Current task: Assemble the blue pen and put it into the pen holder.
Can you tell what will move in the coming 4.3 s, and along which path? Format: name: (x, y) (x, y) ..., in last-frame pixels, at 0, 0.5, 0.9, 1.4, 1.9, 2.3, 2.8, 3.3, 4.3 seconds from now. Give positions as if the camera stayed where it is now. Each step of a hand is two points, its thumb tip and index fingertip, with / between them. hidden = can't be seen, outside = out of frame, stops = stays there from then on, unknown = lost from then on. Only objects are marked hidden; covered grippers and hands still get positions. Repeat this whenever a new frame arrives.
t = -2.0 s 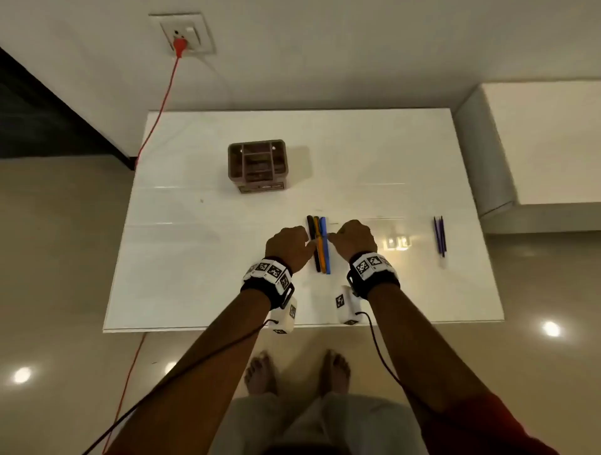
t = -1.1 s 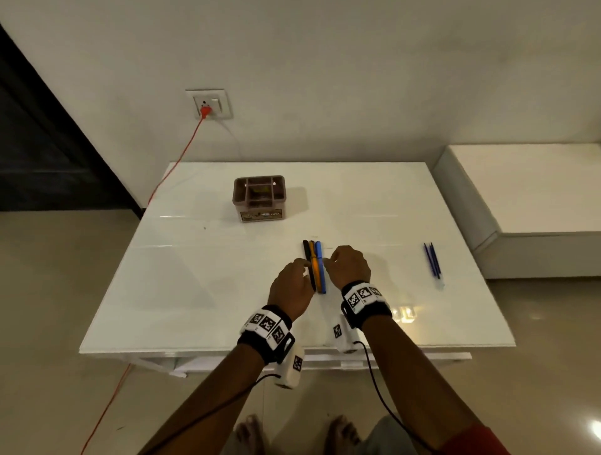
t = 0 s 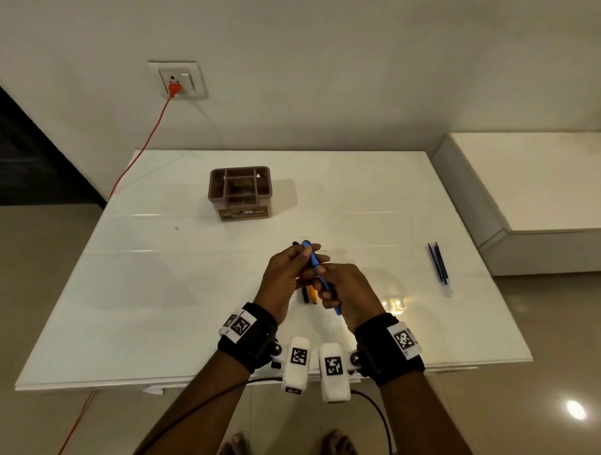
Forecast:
blue pen barrel: (325, 284) (314, 259) (356, 290) (364, 306) (366, 300) (347, 300) (340, 305) (343, 289) (341, 290)
blue pen cap: (309, 249) (305, 243) (313, 263) (337, 265) (340, 254) (337, 250) stops
dark pen grip with blue tip: hidden hidden (352, 250) (364, 270) (367, 265) (352, 260) (339, 267) (353, 259) (353, 257)
left hand: (306, 250)/(318, 249) (305, 243)/(316, 241) (312, 250)/(318, 251) (348, 262)/(335, 259) (353, 251)/(331, 246) (348, 263)/(351, 279) (338, 263)/(350, 267) (348, 302)/(347, 300) (345, 300)/(349, 297)
right hand: (323, 271)/(313, 278) (318, 256)/(312, 277) (353, 266)/(339, 272) (355, 283)/(357, 289) (355, 277)/(365, 282) (348, 276)/(342, 278) (336, 289)/(331, 286) (348, 250)/(351, 258) (360, 249)/(355, 236)

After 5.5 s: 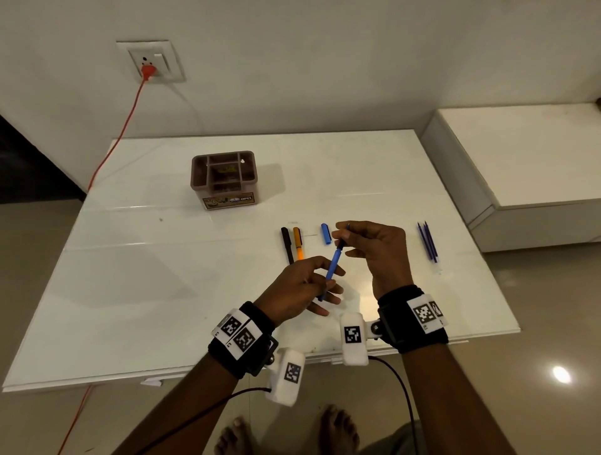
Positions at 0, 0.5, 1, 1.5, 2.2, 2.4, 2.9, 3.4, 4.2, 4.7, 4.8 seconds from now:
blue pen barrel: (331, 272) (332, 269) (328, 268) (326, 268) hidden hidden hidden (322, 281) (331, 269) (346, 269) (351, 269)
dark pen grip with blue tip: (342, 241) (343, 241) (341, 239) (346, 235) (360, 214) (348, 227) (338, 231) stops
thin gray pen refill: hidden hidden hidden hidden (329, 240) (318, 234) (315, 232) (348, 231) (369, 201) stops
left hand: (333, 281)/(340, 276) (333, 278)/(342, 274) (333, 267)/(337, 276) (332, 254)/(342, 258) (315, 256)/(326, 265) (308, 252)/(317, 258) (306, 250)/(317, 256) (329, 257)/(338, 255) (338, 256)/(337, 255) (347, 250)/(351, 254) (352, 250)/(353, 254)
right hand: (344, 232)/(340, 226) (343, 232)/(347, 227) (339, 232)/(340, 228) (350, 227)/(345, 221) (365, 203)/(363, 199) (342, 219)/(345, 217) (340, 221)/(351, 227) (345, 246)/(339, 246) (363, 198)/(377, 194) (415, 236)/(434, 243) (417, 238)/(433, 243)

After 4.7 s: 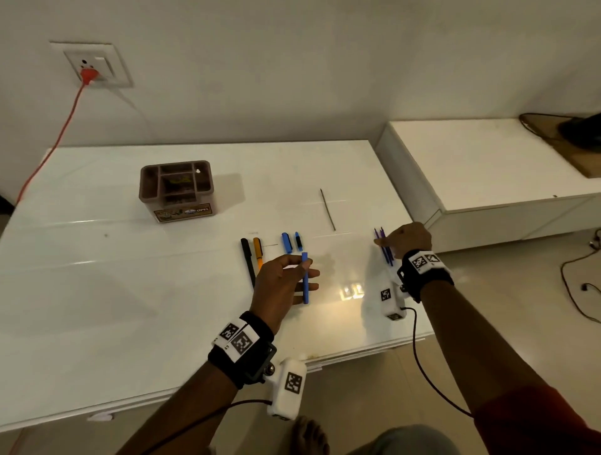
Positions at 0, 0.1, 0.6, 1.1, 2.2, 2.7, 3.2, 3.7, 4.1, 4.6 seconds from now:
blue pen barrel: (305, 279) (311, 278) (313, 282) (303, 266) (301, 264) (299, 261) (290, 266) (277, 264) (276, 265) (279, 293)
blue ink refill: (381, 246) (384, 246) (384, 234) (335, 227) (329, 227) (321, 227) (295, 244) (278, 228) (273, 229) (282, 271)
left hand: (306, 260)/(310, 263) (310, 259)/(312, 263) (321, 264)/(319, 266) (304, 261)/(309, 256) (301, 263)/(305, 256) (298, 260)/(301, 254) (293, 258)/(297, 255) (280, 254)/(281, 253) (279, 255)/(278, 254) (280, 294)/(283, 289)
right hand: (371, 242)/(389, 248) (374, 244)/(389, 247) (378, 235)/(383, 234) (338, 225)/(339, 221) (334, 222)/(335, 219) (325, 222)/(326, 219) (303, 230)/(301, 229) (296, 239)/(307, 243) (297, 240)/(308, 234) (313, 238)/(312, 236)

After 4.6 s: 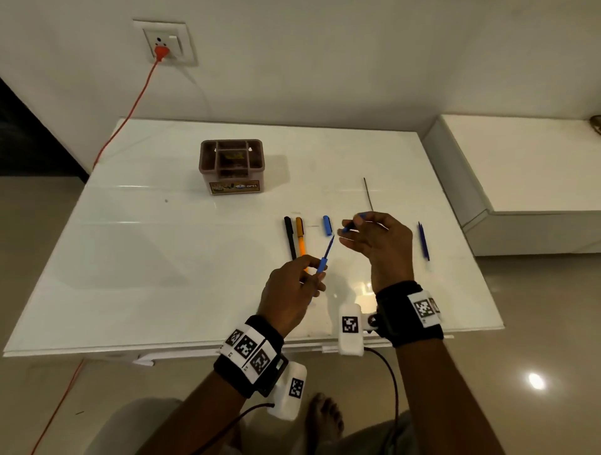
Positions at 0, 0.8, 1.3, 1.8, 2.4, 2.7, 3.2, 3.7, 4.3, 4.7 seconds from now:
blue pen barrel: (320, 269) (319, 255) (322, 257) (318, 253) (316, 249) (318, 251) (316, 249) (312, 248) (312, 250) (308, 252)
dark pen grip with blue tip: (349, 226) (334, 235) (337, 241) (332, 237) (329, 228) (331, 233) (328, 231) (325, 231) (324, 237) (319, 240)
left hand: (322, 270)/(325, 266) (320, 255)/(322, 249) (323, 256)/(324, 249) (319, 254)/(320, 247) (315, 251)/(319, 245) (315, 252)/(322, 250) (313, 249)/(322, 247) (308, 249)/(317, 249) (310, 249)/(320, 246) (303, 253)/(315, 255)
right hand: (359, 221)/(358, 219) (332, 226)/(336, 224) (323, 222)/(344, 247) (323, 223)/(343, 247) (321, 229)/(330, 228) (318, 227)/(337, 239) (318, 226)/(331, 228) (318, 232)/(325, 229) (320, 231)/(327, 236) (322, 229)/(321, 239)

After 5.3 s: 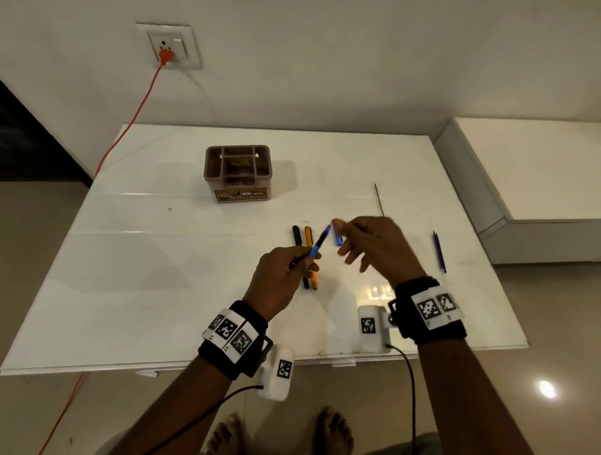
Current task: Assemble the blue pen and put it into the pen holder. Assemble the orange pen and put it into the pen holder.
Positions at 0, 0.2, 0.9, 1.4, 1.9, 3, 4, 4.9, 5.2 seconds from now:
blue pen barrel: (312, 255) (296, 261) (289, 254) (289, 250) (292, 239) (269, 202) (261, 153) stops
blue pen cap: (338, 239) (338, 239) (308, 201) (310, 204) (300, 213) (290, 168) (265, 133) stops
dark pen grip with blue tip: (324, 235) (305, 224) (302, 225) (302, 227) hidden hidden hidden hidden hidden
left hand: (309, 256)/(319, 255) (300, 248)/(306, 248) (299, 248)/(300, 244) (298, 248)/(298, 243) (296, 245)/(305, 249) (270, 228)/(264, 214) (250, 172)/(256, 173) (252, 176)/(256, 167) (279, 217)/(273, 201)
right hand: (338, 222)/(340, 239) (332, 217)/(351, 221) (318, 194)/(319, 188) (319, 199)/(318, 192) (303, 215)/(307, 203) (274, 185)/(282, 184) (262, 152)/(267, 145) (272, 158)/(283, 145) (307, 211)/(313, 207)

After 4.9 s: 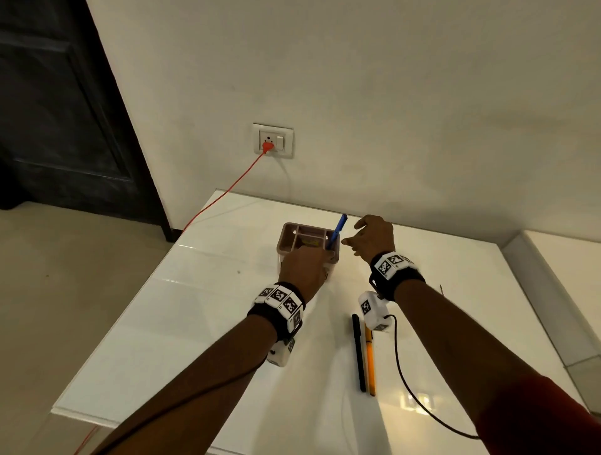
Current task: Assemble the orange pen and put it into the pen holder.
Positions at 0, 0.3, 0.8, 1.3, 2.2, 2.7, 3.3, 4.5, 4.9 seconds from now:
orange pen: (370, 358) (370, 358) (384, 362) (364, 388) (388, 375) (369, 364) (377, 367) (387, 377) (389, 377)
orange pen cap: (368, 333) (368, 333) (377, 333) (364, 339) (399, 332) (401, 314) (397, 319) stops
left hand: (325, 258)/(329, 250) (350, 307)/(346, 289) (346, 352)/(349, 342) (362, 333)/(377, 347) (388, 383)/(388, 386) (370, 372)/(373, 372) (379, 375)/(380, 376) (388, 383)/(391, 385) (390, 383)/(393, 385)
right hand: (344, 243)/(356, 233) (373, 304)/(380, 300) (376, 354)/(386, 347) (363, 374)/(351, 368) (386, 340)/(387, 359) (389, 323)/(402, 331) (393, 321)/(393, 337) (394, 333)/(401, 343) (400, 331)/(396, 334)

